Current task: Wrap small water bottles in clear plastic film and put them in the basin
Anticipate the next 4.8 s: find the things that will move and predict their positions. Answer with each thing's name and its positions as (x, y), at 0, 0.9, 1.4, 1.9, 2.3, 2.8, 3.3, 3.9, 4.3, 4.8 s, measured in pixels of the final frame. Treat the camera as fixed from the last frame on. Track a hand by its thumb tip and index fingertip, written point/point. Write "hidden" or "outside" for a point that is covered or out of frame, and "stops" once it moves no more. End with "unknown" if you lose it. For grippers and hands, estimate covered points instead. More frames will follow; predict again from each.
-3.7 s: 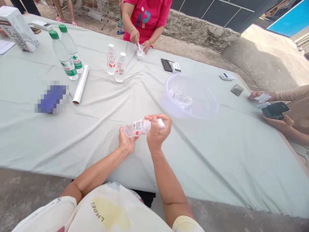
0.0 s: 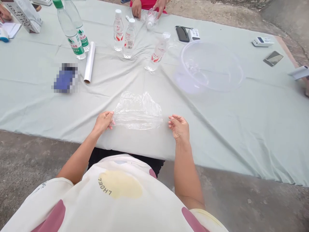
small water bottle with red label: (129, 39) (129, 39) (128, 40) (139, 96) (123, 115) (122, 116) (121, 114) (119, 114) (123, 114) (136, 114)
clear plastic film sheet: (139, 112) (136, 117) (136, 118) (136, 118) (136, 118) (136, 118) (138, 116) (140, 119) (141, 119) (144, 110)
left hand: (113, 114)/(113, 114) (120, 132)/(123, 108) (122, 133)/(125, 108) (122, 131)/(124, 104) (120, 129)/(121, 103) (108, 119)/(105, 111) (111, 128)/(112, 130) (124, 129)/(125, 131) (125, 131)/(127, 134) (143, 140)/(147, 136)
right hand: (170, 117)/(173, 116) (153, 96)/(154, 93) (118, 42)/(124, 31) (142, 82)/(137, 88) (124, 108)/(126, 105) (123, 107)/(128, 105) (121, 111)/(129, 103) (113, 111)/(112, 110) (125, 112)/(123, 106) (139, 113)/(140, 109)

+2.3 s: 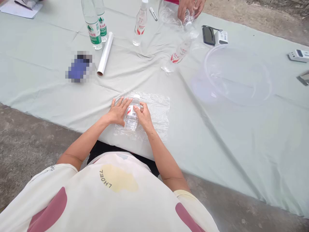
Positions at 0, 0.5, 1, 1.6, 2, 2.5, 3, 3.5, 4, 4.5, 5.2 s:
small water bottle with red label: (132, 113) (131, 113) (130, 112) (129, 111) (133, 112) (144, 114) (155, 118) (168, 127) (170, 123) (164, 126) (165, 111)
clear plastic film sheet: (147, 117) (147, 117) (147, 116) (148, 119) (149, 119) (153, 111) (160, 113) (167, 125) (169, 122) (163, 125) (164, 111)
left hand: (126, 126)/(131, 99) (116, 114)/(114, 106) (118, 124)/(118, 126) (130, 127)/(132, 129) (131, 129)/(133, 132) (147, 141)/(152, 138) (167, 160)/(178, 149) (155, 126)/(155, 128) (165, 139)/(166, 122) (159, 134)/(160, 122) (148, 103)/(160, 111)
right hand: (134, 105)/(136, 103) (134, 104)/(138, 103) (130, 108)/(139, 101) (123, 107)/(121, 105) (134, 110)/(133, 103) (148, 114)/(149, 108) (147, 116)/(150, 112) (175, 123)/(177, 121) (179, 124)/(180, 122) (179, 110)/(171, 109) (176, 103)/(183, 101)

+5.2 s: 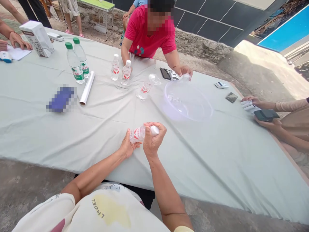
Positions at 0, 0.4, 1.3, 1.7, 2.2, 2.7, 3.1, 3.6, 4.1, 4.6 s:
small water bottle with red label: (142, 133) (140, 99) (137, 84) stops
small water bottle with red label: (126, 73) (126, 73) (126, 73) (124, 82) (122, 124) stops
clear plastic film sheet: (142, 133) (140, 99) (137, 83) stops
clear plastic film sheet: (186, 77) (186, 77) (186, 77) (186, 77) (186, 77) (188, 93) (150, 136) (142, 155) (144, 149) (144, 155)
left hand: (129, 128)/(139, 133) (140, 137)/(142, 134) (143, 141)/(147, 139) (144, 140)/(147, 139) (143, 138)/(145, 137) (143, 141)/(146, 139) (141, 132)/(147, 135) (146, 144)/(146, 137) (135, 140)/(129, 145) (143, 143)/(137, 146)
right hand: (147, 128)/(152, 126) (142, 86)/(146, 85) (129, 63)/(128, 57) (122, 79)/(123, 78) (129, 111)/(132, 109) (183, 98)/(183, 98) (158, 142)/(154, 142) (139, 152)/(140, 144) (157, 151)/(157, 152) (139, 149)/(138, 152)

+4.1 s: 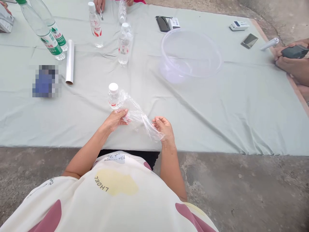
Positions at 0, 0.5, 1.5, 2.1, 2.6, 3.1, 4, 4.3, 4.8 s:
clear plastic film sheet: (139, 116) (136, 120) (140, 119) (143, 124) (142, 120) (161, 121) (155, 114) (152, 114) (152, 116)
left hand: (131, 110)/(127, 117) (139, 112)/(135, 117) (140, 113)/(138, 119) (138, 110)/(141, 122) (140, 111)/(138, 122) (134, 101)/(131, 109) (137, 143)/(138, 130) (142, 151)/(144, 141) (134, 127)/(137, 122)
right hand: (156, 117)/(157, 119) (136, 119)/(136, 122) (139, 122)/(135, 118) (146, 112)/(146, 115) (148, 113)/(151, 114) (188, 97)/(187, 95) (136, 115)/(140, 104) (132, 113)/(136, 104) (138, 108)/(139, 101)

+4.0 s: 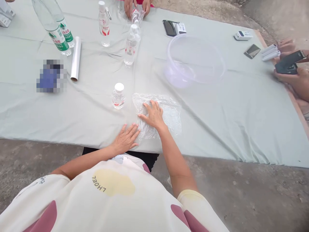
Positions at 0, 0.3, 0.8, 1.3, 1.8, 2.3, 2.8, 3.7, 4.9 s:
small water bottle with red label: (118, 96) (118, 96) (118, 96) (120, 98) (144, 109) (142, 113) (146, 115) (142, 114) (174, 117)
clear plastic film sheet: (157, 116) (154, 116) (154, 118) (155, 118) (155, 118) (155, 118) (155, 119) (157, 116) (173, 114)
left hand: (138, 143)/(140, 130) (142, 151)/(145, 141) (136, 127)/(139, 122) (133, 131)/(138, 124) (133, 131)/(138, 121) (131, 105)/(128, 107) (130, 98)/(130, 100) (138, 95)/(135, 97) (192, 110)/(190, 107)
right hand: (138, 115)/(143, 105) (134, 114)/(139, 105) (141, 108)/(142, 102) (120, 106)/(122, 90) (145, 106)/(146, 112) (144, 111)/(148, 106) (145, 111)/(148, 110) (128, 122)/(131, 116) (165, 123)/(171, 116)

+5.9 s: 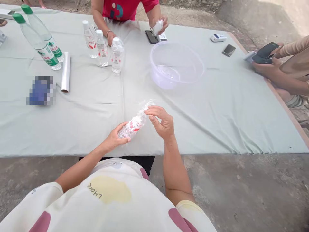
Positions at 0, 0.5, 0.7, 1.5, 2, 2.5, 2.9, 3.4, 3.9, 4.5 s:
small water bottle with red label: (134, 125) (121, 120) (122, 115) (129, 54) (131, 56) stops
clear plastic film sheet: (136, 122) (120, 120) (121, 115) (128, 53) (131, 55) stops
clear plastic film sheet: (158, 27) (158, 27) (158, 27) (158, 27) (152, 54) (146, 81) (125, 123) (121, 115) (119, 116) (119, 109)
left hand: (131, 139)/(130, 123) (104, 116)/(111, 120) (113, 115)/(122, 117) (126, 125)/(133, 123) (126, 125)/(132, 124) (128, 118)/(131, 118) (126, 122)/(124, 125) (118, 117)/(119, 119) (114, 111)/(114, 116) (105, 100)/(106, 104)
right hand: (151, 114)/(146, 113) (133, 111)/(129, 107) (118, 100)/(125, 100) (127, 40)/(134, 41) unknown

